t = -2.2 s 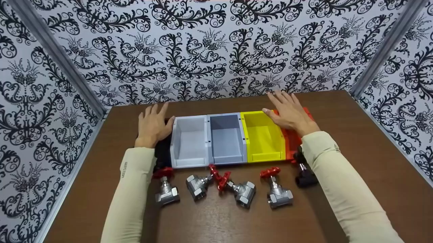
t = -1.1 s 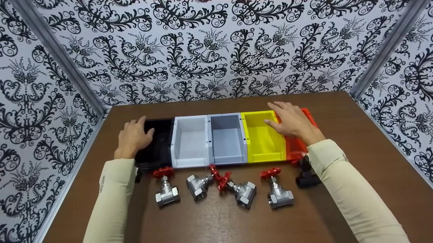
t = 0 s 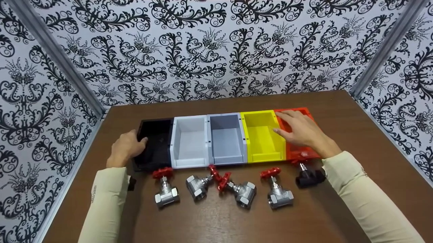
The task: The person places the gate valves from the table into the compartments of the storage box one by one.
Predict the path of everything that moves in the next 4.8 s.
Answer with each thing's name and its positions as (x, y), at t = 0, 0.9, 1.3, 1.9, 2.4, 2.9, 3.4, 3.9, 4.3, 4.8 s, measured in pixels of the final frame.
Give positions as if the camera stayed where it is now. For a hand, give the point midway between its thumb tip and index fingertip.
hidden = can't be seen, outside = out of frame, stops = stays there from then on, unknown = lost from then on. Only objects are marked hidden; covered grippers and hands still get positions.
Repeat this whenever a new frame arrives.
left hand: (143, 138) (139, 142) (139, 142) (138, 145) (140, 146) (139, 145) (139, 146) (139, 140) stops
right hand: (277, 123) (296, 127) (303, 128) (317, 136) (321, 147) (318, 152) (314, 158) (310, 165) (308, 168) (305, 167)

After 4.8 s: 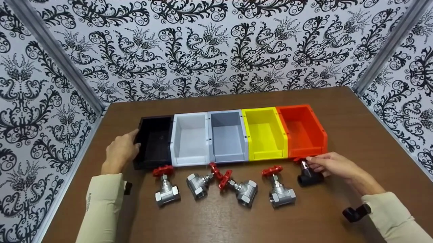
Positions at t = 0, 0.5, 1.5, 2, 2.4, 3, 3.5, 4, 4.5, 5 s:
black gate valve with red handwheel: (308, 173) (308, 173) (309, 173) (308, 174) (308, 173) (310, 171) (310, 170) (309, 168) (309, 161) (310, 151)
right hand: (307, 165) (303, 168) (303, 169) (301, 166) (303, 168) (302, 165) (302, 162) (304, 161) (304, 155) (307, 144)

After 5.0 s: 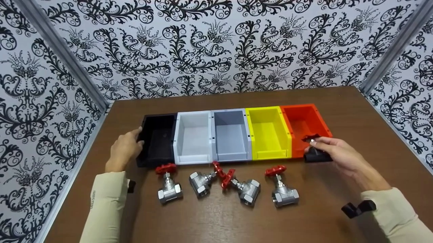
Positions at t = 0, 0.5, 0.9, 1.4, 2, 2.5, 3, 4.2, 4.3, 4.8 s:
black gate valve with red handwheel: (315, 151) (316, 144) (316, 140) (313, 137) (309, 133) (306, 132) (304, 132) (301, 133) stops
right hand: (311, 144) (312, 137) (312, 133) (310, 129) (306, 126) (302, 126) (299, 125) (297, 128) stops

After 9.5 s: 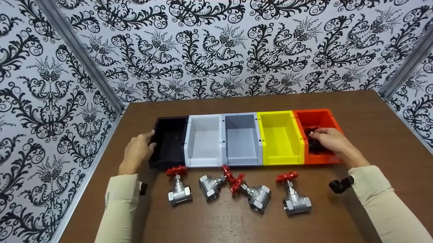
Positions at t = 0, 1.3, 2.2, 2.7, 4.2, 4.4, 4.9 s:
right hand: (312, 136) (313, 136) (313, 137) (315, 142) (311, 163) (310, 165) (308, 171)

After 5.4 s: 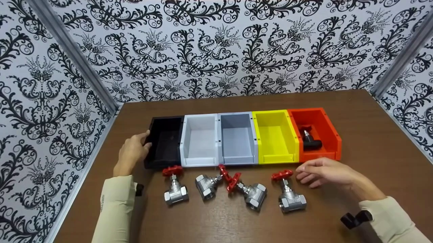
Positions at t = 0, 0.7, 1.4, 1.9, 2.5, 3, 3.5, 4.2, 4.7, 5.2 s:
silver gate valve with red handwheel: (289, 194) (289, 194) (289, 194) (289, 194) (289, 194) (289, 195) (289, 195) (290, 196) (290, 191) (294, 186)
right hand: (300, 172) (297, 177) (293, 183) (291, 184) (285, 187) (284, 187) (284, 188) (284, 189) (282, 184) (285, 179)

